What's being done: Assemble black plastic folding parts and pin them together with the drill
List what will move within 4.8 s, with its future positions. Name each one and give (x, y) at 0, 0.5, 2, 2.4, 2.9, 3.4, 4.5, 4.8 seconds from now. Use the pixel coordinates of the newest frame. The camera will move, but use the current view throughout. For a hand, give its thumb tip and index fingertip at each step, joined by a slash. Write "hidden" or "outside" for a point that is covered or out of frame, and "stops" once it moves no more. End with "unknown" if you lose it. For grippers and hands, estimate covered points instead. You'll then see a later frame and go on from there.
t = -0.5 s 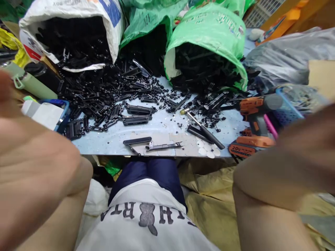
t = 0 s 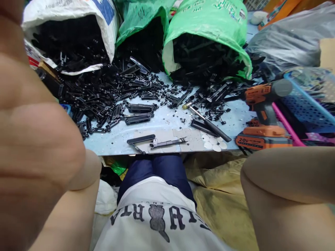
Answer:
black plastic bar with hinged link: (141, 139) (141, 139) (141, 139) (141, 139) (141, 139) (141, 139) (141, 139) (153, 136)
small black plastic piece: hidden hidden hidden (198, 121) (245, 154) hidden hidden hidden

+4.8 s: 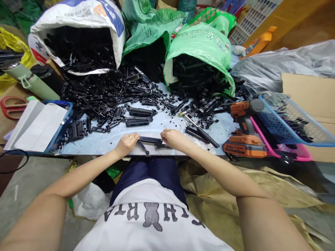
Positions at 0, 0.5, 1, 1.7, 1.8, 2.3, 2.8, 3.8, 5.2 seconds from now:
black plastic bar with hinged link: (150, 140) (150, 140) (156, 141) (151, 179) (154, 176) (141, 127) (138, 126) stops
black forked plastic part: (165, 146) (167, 146) (166, 144) (170, 189) (172, 186) (149, 130) (145, 125) (145, 125) hidden
thin black plastic link: hidden hidden hidden hidden hidden hidden hidden (111, 126) (151, 131)
left hand: (138, 139)/(140, 137) (140, 141)/(143, 137) (157, 155)/(157, 138) (147, 167)/(151, 173) (145, 172)/(155, 167) (144, 131)/(146, 125) (132, 145)/(129, 132) (125, 130)/(123, 125) (150, 133)/(149, 133)
right hand: (164, 138)/(164, 141) (163, 148)/(159, 140) (166, 149)/(161, 141) (171, 169)/(164, 171) (166, 160)/(154, 156) (156, 94)/(157, 92) (165, 44)/(170, 47) (141, 101)/(139, 97) (162, 129)/(156, 124)

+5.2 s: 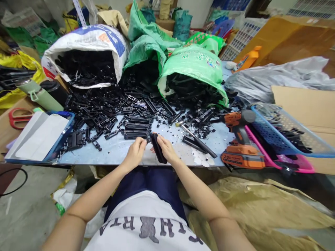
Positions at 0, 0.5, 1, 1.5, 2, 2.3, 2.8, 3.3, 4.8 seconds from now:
black plastic channel bar: (158, 148) (153, 145) (150, 152) (145, 150) (143, 149) (146, 149) (144, 150) (143, 152) (149, 150)
thin black plastic link: (146, 141) (148, 139) (146, 146) (144, 153) (142, 159) stops
black forked plastic part: hidden hidden hidden (183, 120) (179, 138) (167, 156) stops
left hand: (145, 142)/(145, 143) (147, 142)/(148, 133) (149, 155)/(158, 151) (147, 149)/(152, 144) (156, 137)/(154, 128) (155, 148)/(158, 143) (159, 163)/(156, 148) (158, 164)/(155, 151) (136, 144)/(135, 146)
right hand: (157, 138)/(152, 133) (153, 144)/(151, 132) (186, 131)/(187, 126) (183, 113)/(189, 110) (176, 144)/(172, 142) (168, 162)/(168, 156) (163, 160)/(166, 158) (165, 161)/(166, 159) (164, 125)/(163, 125)

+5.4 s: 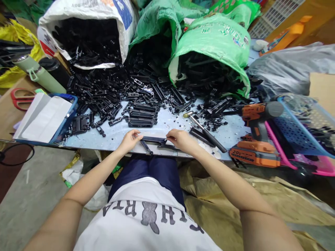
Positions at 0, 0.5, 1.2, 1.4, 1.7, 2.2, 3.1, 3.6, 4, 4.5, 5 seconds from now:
black plastic channel bar: (154, 139) (155, 140) (154, 191) (156, 180) (141, 136) (138, 127) stops
black forked plastic part: (169, 146) (168, 145) (170, 204) (170, 192) (151, 139) (147, 127) hidden hidden hidden hidden hidden
black plastic channel bar: hidden hidden (153, 91) (153, 91) (157, 94) (159, 100) (155, 136) (165, 130) (158, 141) (154, 138) (151, 145)
thin black plastic link: hidden hidden (111, 122) (111, 122) (111, 122) (110, 121) (140, 133) (143, 136) (146, 136) (147, 134) hidden
left hand: (142, 136)/(140, 133) (162, 153)/(162, 139) (146, 182)/(154, 184) (147, 185)/(161, 164) (147, 141)/(149, 133) (115, 125)/(113, 121) (141, 136)/(144, 130) (144, 138)/(146, 132) (149, 138)/(151, 129) (147, 139)/(150, 129) (146, 144)/(156, 141)
right hand: (167, 138)/(166, 140) (166, 149)/(164, 140) (176, 186)/(165, 181) (158, 151)/(147, 144) (158, 103)/(158, 101) (158, 100)/(159, 97) (157, 138)/(155, 133) (161, 134)/(166, 122) (160, 134)/(156, 125) (152, 144)/(150, 130) (183, 101)/(180, 101)

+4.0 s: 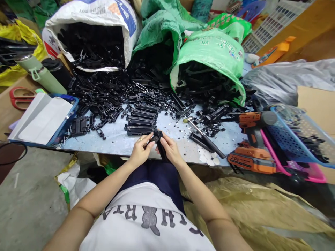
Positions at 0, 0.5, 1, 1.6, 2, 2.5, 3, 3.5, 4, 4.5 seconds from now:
black plastic channel bar: (161, 146) (157, 143) (153, 150) (146, 145) (145, 146) (155, 146) (155, 146) (155, 146) (156, 146) (159, 148)
thin black plastic link: (150, 141) (151, 139) hidden hidden hidden (146, 155) (146, 155) (146, 155) (146, 155) hidden
black forked plastic part: hidden hidden hidden (168, 149) (168, 153) (173, 151) (178, 154) stops
left hand: (153, 143)/(154, 134) (150, 144)/(153, 134) (147, 149)/(158, 146) (154, 148)/(157, 143) (161, 159)/(160, 146) (171, 134)/(173, 128) (163, 124)/(164, 123) (141, 141)/(142, 143) (143, 147)/(146, 143) (153, 158)/(158, 151)
right hand: (163, 139)/(158, 131) (155, 149)/(153, 135) (184, 108)/(181, 108) (171, 149)/(169, 146) (165, 156)/(166, 152) (171, 155)/(172, 152) (186, 116)/(184, 114) (180, 123)/(179, 123) (172, 146)/(169, 145) (171, 151)/(167, 148)

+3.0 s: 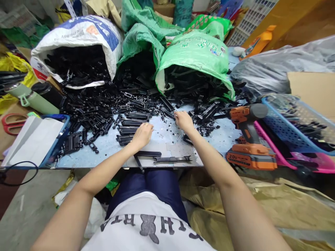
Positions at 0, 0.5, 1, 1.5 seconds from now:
left hand: (151, 130)/(153, 129) (131, 151)/(132, 153) (134, 156)/(138, 152) (145, 167)/(150, 158)
right hand: (176, 118)/(173, 116) (168, 127)/(168, 127) (161, 152)/(158, 152) (162, 157)/(158, 155)

